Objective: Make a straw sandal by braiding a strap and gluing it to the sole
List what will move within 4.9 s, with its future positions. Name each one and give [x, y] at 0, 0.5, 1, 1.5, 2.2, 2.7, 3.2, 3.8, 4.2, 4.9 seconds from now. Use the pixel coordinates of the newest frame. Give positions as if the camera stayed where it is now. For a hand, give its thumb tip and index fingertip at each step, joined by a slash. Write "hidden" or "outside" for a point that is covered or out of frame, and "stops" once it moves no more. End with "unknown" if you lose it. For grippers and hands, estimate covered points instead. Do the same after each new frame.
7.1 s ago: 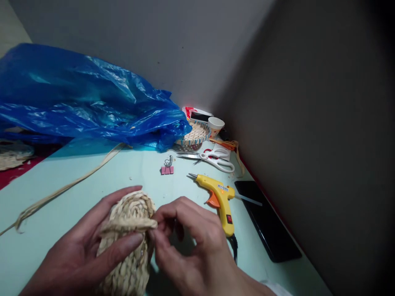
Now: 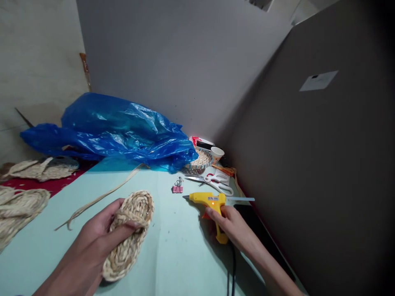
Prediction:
woven straw sandal with braided strap: [128, 235] [136, 249] [144, 250] [144, 248] [142, 251] [137, 254] [141, 250] [133, 249] [144, 246] [147, 255]
left hand: [148, 219]/[137, 196] [150, 242]/[149, 205] [163, 242]/[153, 209] [159, 239]/[150, 207] [162, 237]/[151, 210] [143, 255]/[147, 209] [155, 238]/[149, 207] [126, 231]/[117, 221] [154, 237]/[146, 218] [167, 242]/[164, 223]
right hand: [204, 204]/[214, 226] [151, 248]/[149, 243] [165, 230]/[166, 231] [170, 232]/[167, 240] [167, 234]/[161, 242] [161, 238]/[157, 242] [159, 242]/[160, 233] [161, 247]/[164, 233] [163, 240]/[167, 235] [161, 227]/[170, 238]

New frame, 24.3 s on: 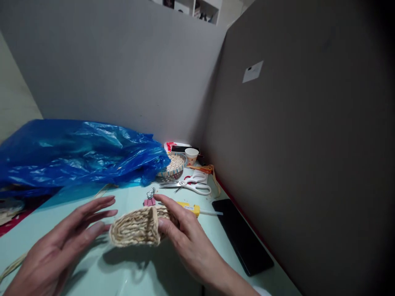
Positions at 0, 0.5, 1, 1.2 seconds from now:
woven straw sandal with braided strap: [142, 227] [124, 256] [123, 262] [117, 264]
right hand: [155, 220]/[151, 196] [147, 224]/[146, 204] [166, 209]/[161, 221] [171, 202]/[172, 225]

